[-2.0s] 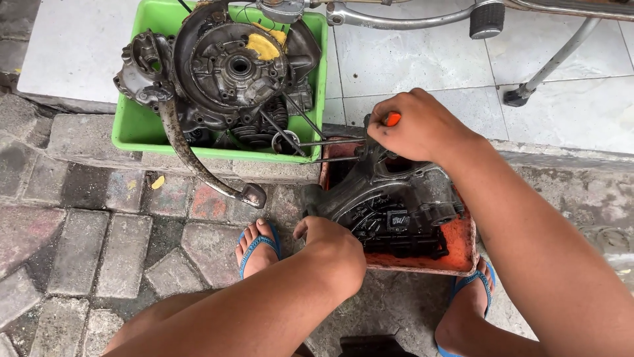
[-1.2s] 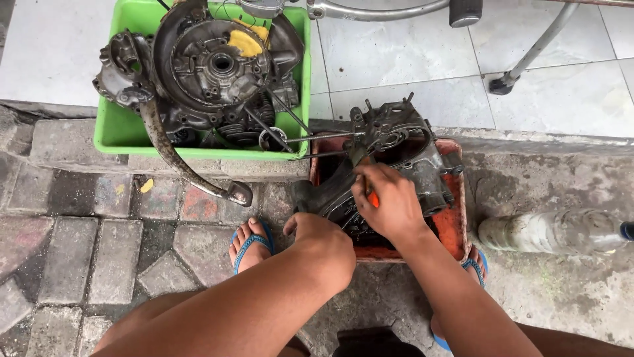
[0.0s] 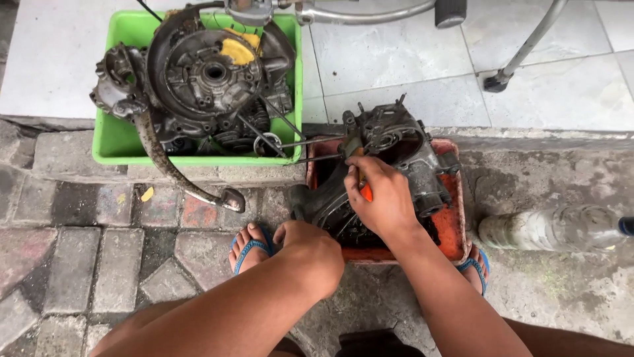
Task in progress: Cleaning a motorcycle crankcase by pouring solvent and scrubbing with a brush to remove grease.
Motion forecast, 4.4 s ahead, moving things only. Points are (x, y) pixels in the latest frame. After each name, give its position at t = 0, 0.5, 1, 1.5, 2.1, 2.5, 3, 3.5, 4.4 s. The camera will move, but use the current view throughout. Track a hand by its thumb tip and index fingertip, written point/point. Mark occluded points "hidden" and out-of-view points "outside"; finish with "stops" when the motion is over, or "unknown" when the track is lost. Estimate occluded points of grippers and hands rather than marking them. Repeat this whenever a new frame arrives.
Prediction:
paintbrush with orange-tipped wooden handle: (360, 171) (413, 112) (414, 92) (445, 95) (475, 120) (467, 138) (453, 173) (443, 186) (421, 194)
left hand: (317, 282)/(312, 261) (319, 283)/(316, 255) (316, 279)/(311, 264) (314, 283)/(310, 263) (296, 261)/(292, 278) (292, 258)/(300, 271) (287, 275)/(292, 275) (274, 278)/(269, 290) (285, 269)/(283, 284)
right hand: (355, 176)/(350, 161) (409, 107)/(396, 113) (413, 86)/(404, 99) (449, 90)/(435, 97) (478, 115)/(460, 121) (470, 133)/(456, 135) (458, 168)/(446, 168) (439, 182)/(430, 173) (415, 195)/(404, 188)

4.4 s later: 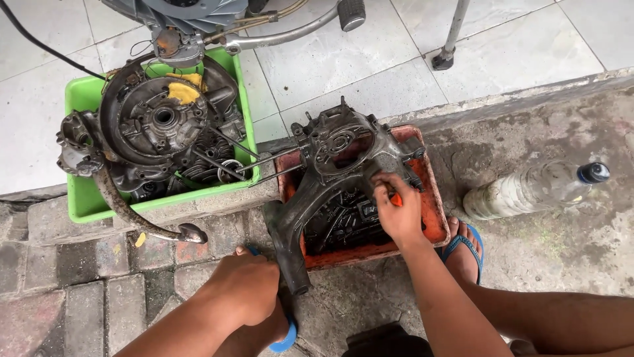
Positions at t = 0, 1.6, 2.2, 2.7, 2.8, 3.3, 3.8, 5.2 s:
paintbrush with orange-tipped wooden handle: (386, 187) (401, 114) (412, 128) (410, 124) (408, 126) (420, 132) (415, 127) (440, 147)
left hand: (257, 289)/(259, 304) (250, 298)/(253, 292) (251, 293)/(255, 297) (251, 292)/(252, 301) (252, 292)/(253, 301) (255, 294)/(254, 308) (252, 295)/(251, 309) (257, 288)/(260, 304)
right hand: (380, 189)/(370, 185) (400, 110)/(392, 116) (411, 122)/(403, 126) (404, 116)/(399, 121) (405, 117)/(399, 121) (411, 124)/(411, 124) (412, 128)/(411, 127) (435, 141)/(426, 147)

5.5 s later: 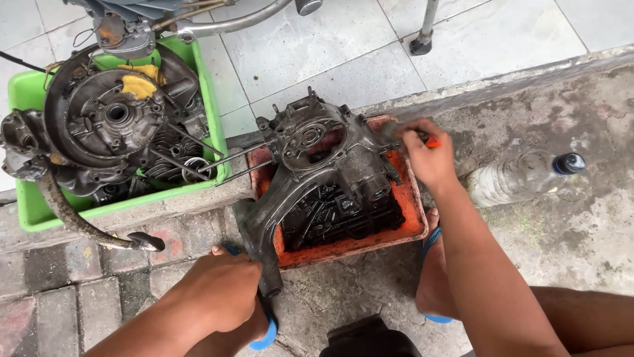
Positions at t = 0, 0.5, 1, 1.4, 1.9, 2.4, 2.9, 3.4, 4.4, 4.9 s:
paintbrush with orange-tipped wooden handle: (411, 136) (401, 150) (380, 164) (407, 156) (416, 167) (412, 166) (418, 170) (406, 178) (384, 208) (358, 192)
left hand: (235, 287)/(236, 307) (233, 296)/(234, 311) (233, 297)/(231, 317) (228, 294)/(230, 316) (229, 302)/(230, 320) (228, 309)/(225, 322) (232, 313)/(229, 324) (236, 316)/(228, 320) (226, 298)/(226, 320) (230, 310)/(229, 324)
right hand: (407, 136)/(398, 132) (393, 147)/(383, 147) (380, 162)/(370, 159) (408, 158)/(399, 155) (415, 162)/(409, 159) (410, 157)/(406, 156) (414, 162)/(410, 159) (405, 175)/(402, 178) (375, 213)/(369, 211) (356, 189)/(349, 176)

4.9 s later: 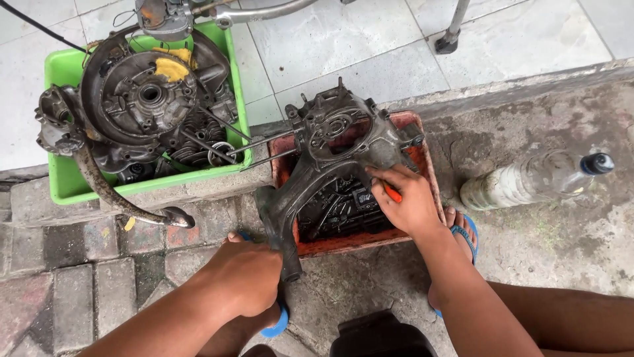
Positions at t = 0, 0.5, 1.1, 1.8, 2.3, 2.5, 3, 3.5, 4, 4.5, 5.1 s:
paintbrush with orange-tipped wooden handle: (381, 183) (345, 195) (343, 192) (327, 194) (334, 187) (334, 189) (310, 201) (302, 179) (303, 182) (334, 208) (334, 220)
left hand: (256, 288)/(256, 301) (255, 289)/(256, 302) (256, 288)/(256, 300) (261, 286)/(257, 299) (257, 287)/(256, 299) (256, 281)/(256, 299) (258, 286)/(255, 302) (260, 282)/(259, 294) (259, 280)/(258, 295) (255, 291)/(254, 296) (246, 277)/(252, 291)
right hand: (381, 180)/(373, 168) (347, 200)/(347, 189) (340, 202)/(331, 186) (325, 205)/(316, 184) (334, 195)/(334, 191) (332, 195)/(335, 191) (312, 209)/(303, 190) (284, 196)/(289, 183) (285, 193)/(291, 182) (334, 219)/(328, 210) (341, 216)/(327, 215)

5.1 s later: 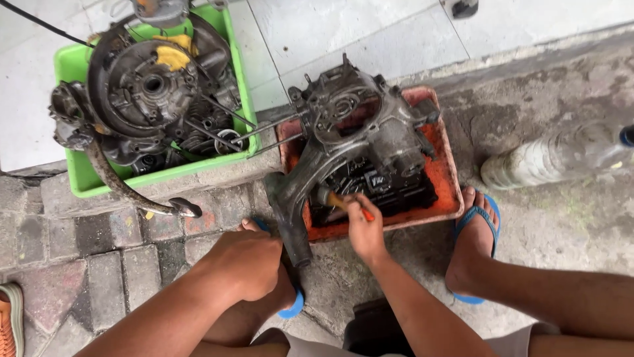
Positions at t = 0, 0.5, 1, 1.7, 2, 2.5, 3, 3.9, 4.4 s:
paintbrush with orange-tipped wooden handle: (344, 204) (354, 186) (358, 186) (363, 179) (368, 177) (350, 200) (339, 216) (344, 225) (342, 226)
right hand: (350, 201)/(336, 200) (361, 178)/(353, 183) (365, 180)/(353, 179) (367, 175)/(356, 175) (368, 173)/(358, 173) (344, 202)/(335, 199) (342, 213)/(329, 213) (346, 216)/(334, 221) (344, 217)/(332, 224)

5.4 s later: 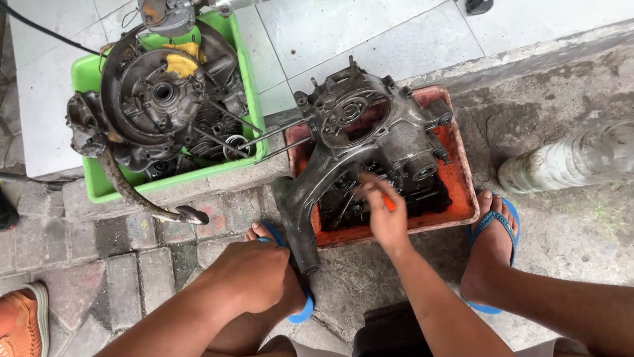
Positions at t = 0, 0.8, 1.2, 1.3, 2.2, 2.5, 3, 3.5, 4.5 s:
paintbrush with orange-tipped wooden handle: (374, 188) (382, 168) (413, 151) (412, 148) (425, 140) (417, 149) (421, 150) (456, 134) (463, 103)
left hand: (260, 274)/(265, 291) (263, 271)/(268, 277) (262, 272)/(269, 292) (265, 275)/(269, 292) (267, 270)/(273, 283) (262, 269)/(272, 277) (262, 268)/(268, 281) (260, 270)/(270, 285) (279, 268)/(272, 288)
right hand: (370, 189)/(361, 181) (379, 175)/(371, 157) (408, 153)/(398, 142) (404, 155)/(394, 142) (414, 154)/(404, 140) (410, 154)/(400, 146) (417, 155)/(404, 147) (443, 127)/(431, 124) (454, 97)/(462, 97)

